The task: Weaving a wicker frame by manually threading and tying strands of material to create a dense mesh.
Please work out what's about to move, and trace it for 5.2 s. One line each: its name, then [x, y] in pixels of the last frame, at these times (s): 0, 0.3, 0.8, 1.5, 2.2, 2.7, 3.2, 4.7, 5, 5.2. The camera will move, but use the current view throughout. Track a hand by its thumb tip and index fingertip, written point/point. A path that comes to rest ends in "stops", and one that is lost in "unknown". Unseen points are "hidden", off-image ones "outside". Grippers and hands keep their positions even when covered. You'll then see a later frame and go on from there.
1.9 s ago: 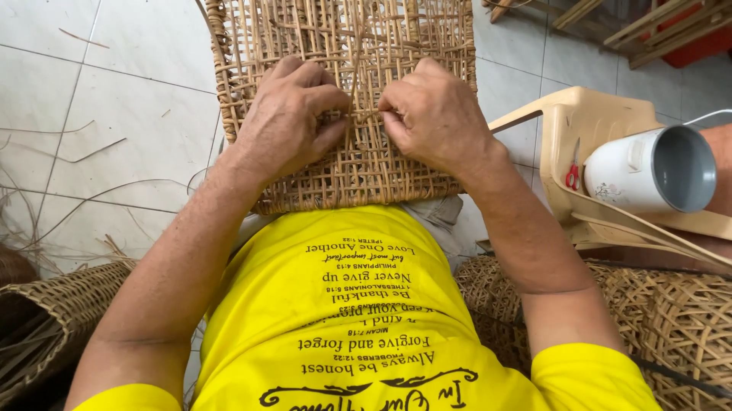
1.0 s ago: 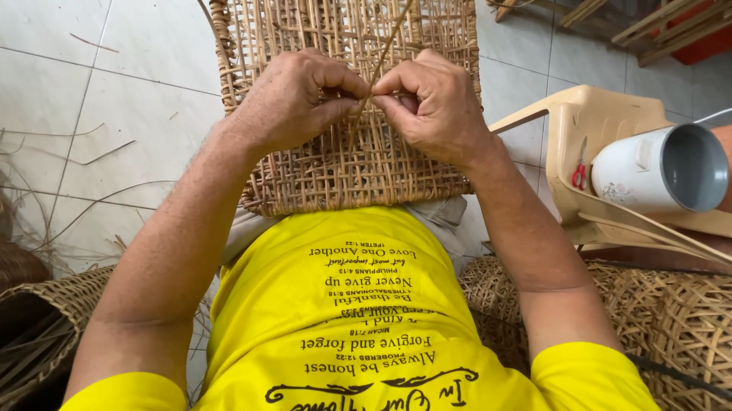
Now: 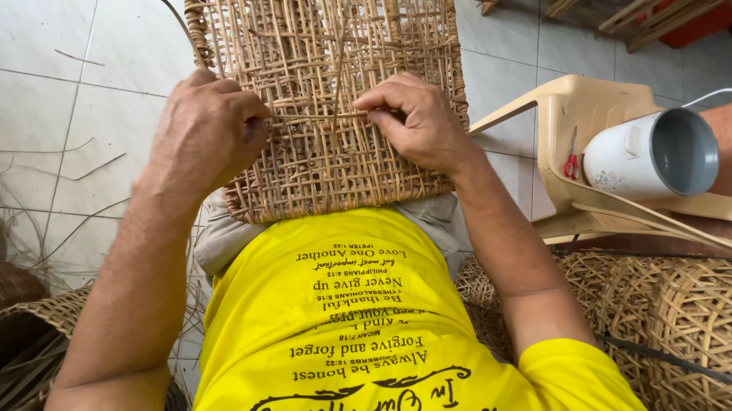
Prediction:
woven wicker frame: [332, 105] [327, 106] [328, 107] [329, 107] [333, 107] [332, 108] [326, 107] [326, 94] stops
thin rattan strand: [341, 57] [341, 57] [324, 62] [365, 74] [360, 78] [370, 111] [378, 140] [386, 161] [387, 140] [388, 174]
left hand: [261, 114]/[263, 114] [250, 128]/[257, 124] [249, 124]/[255, 121] [258, 118]/[258, 119] [271, 116]/[262, 110] [260, 118]/[276, 109] [245, 131]/[287, 114] [306, 133]/[313, 134] [316, 112]/[319, 111] [319, 111]/[323, 113]
right hand: [375, 114]/[361, 114] [363, 101]/[341, 56] [345, 57]/[313, 64] [365, 40]/[355, 1] [344, 46]/[326, 28] unknown

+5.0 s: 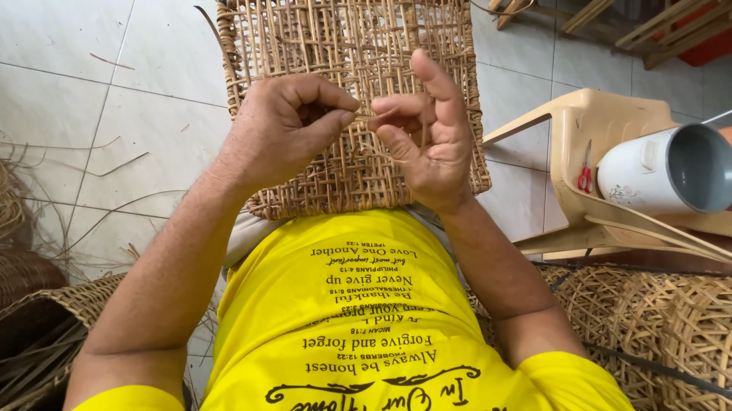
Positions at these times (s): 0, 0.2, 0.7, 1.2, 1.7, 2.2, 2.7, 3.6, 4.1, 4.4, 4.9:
thin rattan strand: [414, 148] [413, 181] [427, 191] [413, 201] [426, 195] [428, 190] [432, 142] [393, 182] [384, 226] [373, 235] [365, 232]
left hand: [345, 119]/[348, 119] [348, 119]/[352, 121] [347, 117]/[357, 105] [353, 127]/[350, 111] [337, 120]/[349, 118] [346, 132]/[341, 130] [341, 151]/[350, 124] [350, 211]/[373, 181] [349, 211]/[370, 190] [332, 189]/[350, 181] [335, 127]/[328, 133]
right hand: [380, 135]/[420, 64] [372, 139]/[374, 126] [375, 150]/[375, 143] [367, 146]/[363, 144] [370, 143]/[374, 141] [377, 150]/[378, 144] [406, 108]/[399, 107] [368, 136]/[371, 136] [365, 166]/[362, 164] [360, 169]/[357, 171] [357, 168]/[353, 172]

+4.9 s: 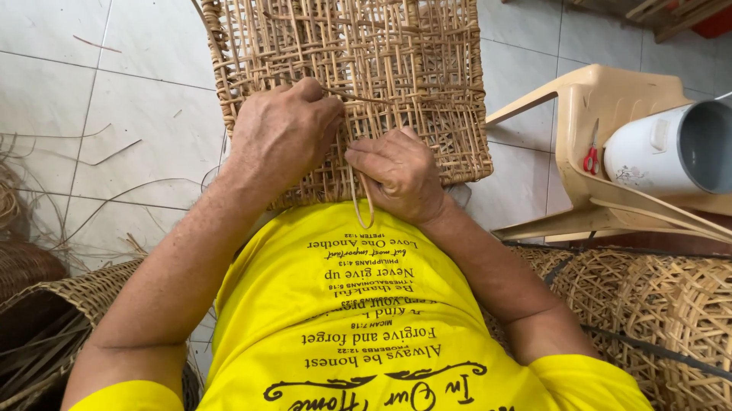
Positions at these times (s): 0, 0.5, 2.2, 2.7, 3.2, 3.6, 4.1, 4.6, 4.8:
thin rattan strand: [365, 223] [354, 170] [298, 58] [316, 45] [335, 30] [346, 36] [358, 23] [334, 30] [342, 34]
left hand: [333, 112]/[326, 118] [330, 84]/[321, 83] unknown
right hand: [357, 156]/[352, 160] [359, 151]/[352, 145] [346, 145]/[337, 130] [360, 125]/[350, 108] [334, 82]/[353, 95] [341, 52]/[359, 72] [346, 63]/[358, 79] [364, 78]/[346, 42] [373, 97]/[355, 98]

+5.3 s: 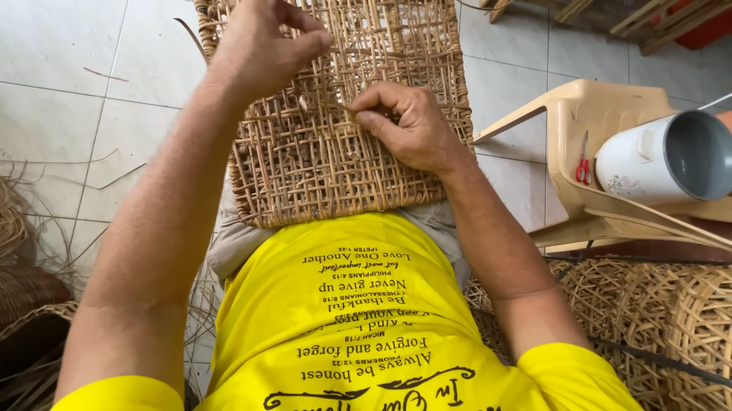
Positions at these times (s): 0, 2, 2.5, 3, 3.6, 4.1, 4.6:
thin rattan strand: [329, 63] [340, 52] [370, 40] [355, 63] [346, 58] [361, 59] [381, 110]
right hand: [360, 119]/[355, 119] [333, 94]/[346, 106] [361, 60]/[355, 43] [356, 38]/[362, 35] [351, 16]/[347, 18] [366, 27]/[364, 28] [371, 89]/[367, 69]

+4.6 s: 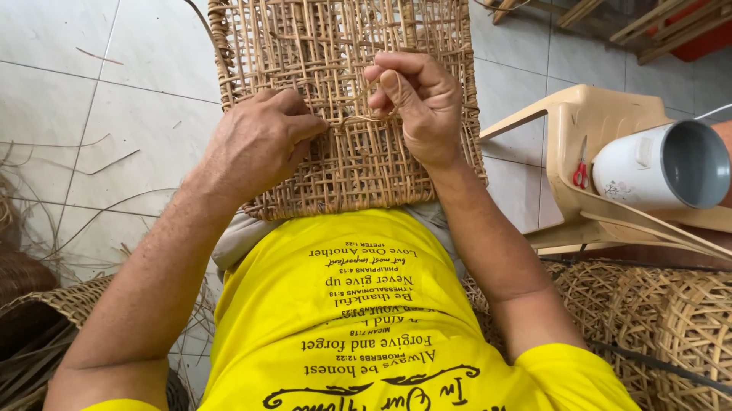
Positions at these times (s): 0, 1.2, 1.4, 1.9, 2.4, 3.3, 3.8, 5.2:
thin rattan strand: [395, 105] [395, 103] [394, 103] [398, 64] [390, 102] [318, 135] [310, 136] [329, 102]
left hand: [311, 135]/[324, 123] [320, 132]/[320, 125] [320, 126]/[320, 122] [325, 123]/[336, 118] [321, 122]/[332, 117] [309, 111]/[320, 85] [315, 120]/[326, 84] [323, 67]/[322, 70]
right hand: [385, 82]/[382, 62] [382, 77]/[378, 54] [381, 80]/[377, 55] [394, 33]/[393, 8] [375, 76]/[371, 57] [354, 126]/[347, 116] [352, 137]/[337, 143] [351, 122]/[336, 120]

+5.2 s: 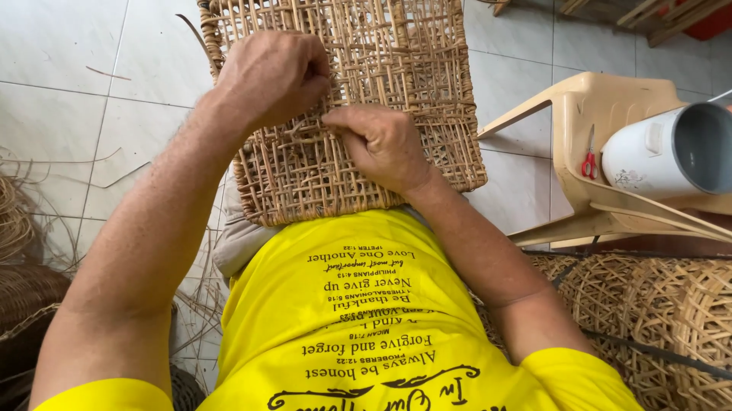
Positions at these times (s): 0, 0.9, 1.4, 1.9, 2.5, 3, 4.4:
thin rattan strand: [319, 105] [325, 63] [329, 36] [334, 49] [313, 39] [346, 3] [331, 3]
right hand: [341, 124]/[326, 122] [331, 114]/[316, 115] [339, 92]/[322, 77] [323, 70]/[331, 79] [324, 56]/[346, 73] [335, 40]/[349, 60] [324, 29]/[345, 53]

